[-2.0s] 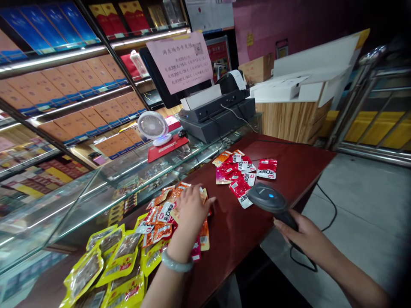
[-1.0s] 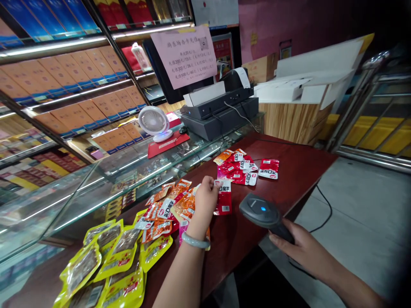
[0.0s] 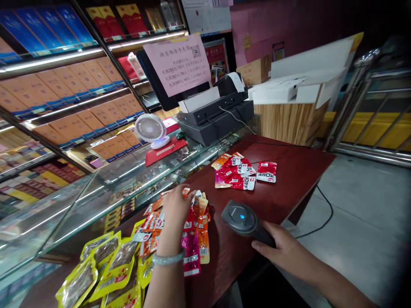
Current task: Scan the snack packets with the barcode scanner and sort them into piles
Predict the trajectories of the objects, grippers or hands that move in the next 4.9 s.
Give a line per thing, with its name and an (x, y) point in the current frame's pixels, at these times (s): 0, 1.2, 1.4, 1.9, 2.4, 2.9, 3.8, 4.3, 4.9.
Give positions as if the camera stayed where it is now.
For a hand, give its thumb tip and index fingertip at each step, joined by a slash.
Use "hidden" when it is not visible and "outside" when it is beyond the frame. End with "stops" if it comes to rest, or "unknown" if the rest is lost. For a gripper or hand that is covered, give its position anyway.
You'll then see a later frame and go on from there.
barcode scanner: (244, 221) (252, 208) (247, 213) (240, 221) (255, 215) (265, 214) (265, 211) (261, 211) (268, 209)
magenta snack packet: (223, 179) (215, 192) (213, 194) (204, 197) (185, 207) stops
red snack packet: (243, 182) (243, 182) (243, 182) (243, 182) (243, 182) (242, 186) (234, 202) (227, 207) (225, 217)
left hand: (193, 191)/(187, 187) (205, 193)/(202, 193) (202, 197)/(199, 198) (190, 199)/(189, 200) (230, 188)/(228, 180) (244, 208)/(255, 193) (236, 202)/(223, 197) (225, 202)/(216, 199) (248, 190)/(244, 176)
right hand: (251, 241)/(242, 222) (257, 226)/(251, 213) (251, 236)/(245, 222) (246, 243)/(239, 227) (261, 234)/(253, 220) (272, 234)/(263, 217) (271, 230)/(264, 218) (265, 229)/(261, 222) (274, 228)/(266, 214)

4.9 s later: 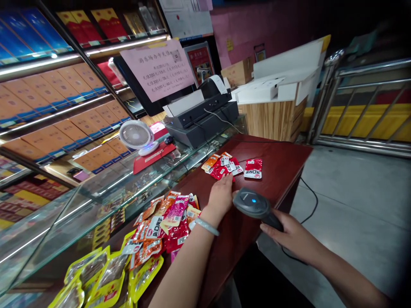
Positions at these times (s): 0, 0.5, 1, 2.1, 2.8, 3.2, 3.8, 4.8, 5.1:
barcode scanner: (254, 205) (258, 205) (257, 207) (242, 215) (240, 215) (252, 210) (260, 202) (276, 201) (283, 199)
red snack packet: (216, 218) (216, 228) stops
red snack packet: (220, 173) (225, 185) (222, 193) hidden hidden hidden hidden hidden hidden
red snack packet: hidden hidden (229, 178) (207, 190) (212, 193) hidden hidden (187, 221) (187, 221)
red snack packet: (234, 167) (234, 167) (234, 167) (234, 167) (234, 167) (234, 167) (237, 174) (200, 204) (200, 204)
left hand: (236, 189)/(232, 175) (224, 194)/(220, 192) (218, 186)/(214, 191) (193, 189)/(192, 193) (196, 191)/(196, 194) (221, 184)/(216, 184) (223, 176)/(222, 179) (260, 175)/(253, 163) (261, 180)/(259, 175)
right hand: (259, 223)/(253, 210) (264, 223)/(257, 209) (263, 225)/(256, 213) (248, 236)/(240, 221) (246, 235)/(240, 223) (258, 229)/(250, 215) (266, 221)/(257, 207) (281, 218)/(272, 206) (287, 215)/(279, 203)

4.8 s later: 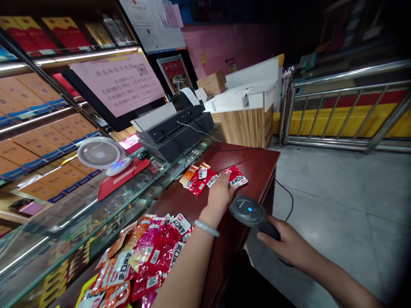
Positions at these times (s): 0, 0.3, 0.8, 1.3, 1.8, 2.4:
barcode scanner: (251, 213) (257, 210) (248, 209) (243, 208) (219, 208) (217, 198)
red snack packet: (236, 177) (232, 187) (226, 197) (213, 202) (176, 229) (176, 229)
left hand: (236, 186)/(230, 174) (237, 191)/(236, 186) (226, 203)/(215, 199) (216, 206)/(207, 200) (190, 197)/(184, 197) (197, 202)/(185, 194)
right hand: (256, 233)/(249, 218) (261, 228)/(255, 214) (252, 227)/(247, 212) (246, 226)/(241, 213) (225, 226)/(221, 216) (222, 213)/(221, 203)

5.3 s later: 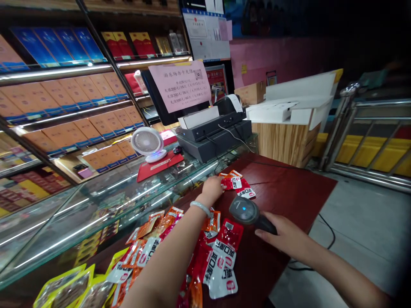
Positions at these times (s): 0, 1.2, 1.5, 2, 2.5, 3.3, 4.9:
barcode scanner: (247, 213) (245, 223) (248, 219) (245, 210) (242, 212) (249, 219) (249, 226)
red snack packet: (232, 182) (214, 194) (200, 214) hidden hidden hidden hidden
orange snack packet: (221, 182) (221, 182) (221, 182) (224, 182) (221, 188) (217, 200) hidden
left hand: (225, 187)/(223, 182) (214, 193)/(214, 194) (204, 200)/(198, 207) (222, 189)/(214, 186) unknown
right hand: (256, 231)/(250, 221) (254, 245)/(248, 235) (258, 238)/(251, 230) (252, 225)/(250, 219) (249, 232)/(243, 218) (258, 238)/(253, 226) (258, 249)/(252, 237)

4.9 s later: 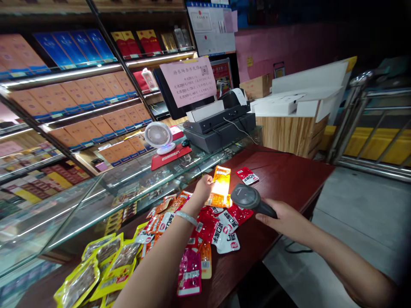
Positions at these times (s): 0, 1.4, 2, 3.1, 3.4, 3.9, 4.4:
barcode scanner: (249, 198) (270, 195) (251, 205) (269, 196) (263, 200) (251, 196) (245, 210)
red snack packet: (247, 176) (247, 179) (227, 189) (248, 173) stops
right hand: (256, 214)/(251, 207) (276, 210)/(271, 203) (258, 222)/(252, 212) (274, 213)/(270, 204) (269, 214)/(265, 206) (255, 213)/(253, 203) (244, 226)/(244, 219)

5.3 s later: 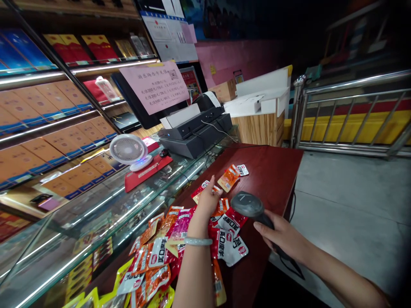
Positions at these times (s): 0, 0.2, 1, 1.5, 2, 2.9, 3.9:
barcode scanner: (250, 206) (249, 208) (246, 211) (245, 211) (245, 211) (246, 212) (244, 215)
orange snack packet: (221, 207) (220, 206) (218, 190) (236, 192) stops
orange snack packet: (211, 187) (211, 187) (211, 190) (211, 192) (216, 199) (224, 190) (239, 181)
red snack packet: (201, 190) (201, 190) (201, 190) (201, 190) (201, 190) hidden (220, 193)
right hand: (252, 223)/(250, 220) (251, 223)/(249, 219) (250, 227)/(247, 223) (249, 227)/(246, 222) (248, 227)/(245, 221) (250, 229)/(245, 222) (248, 233)/(245, 227)

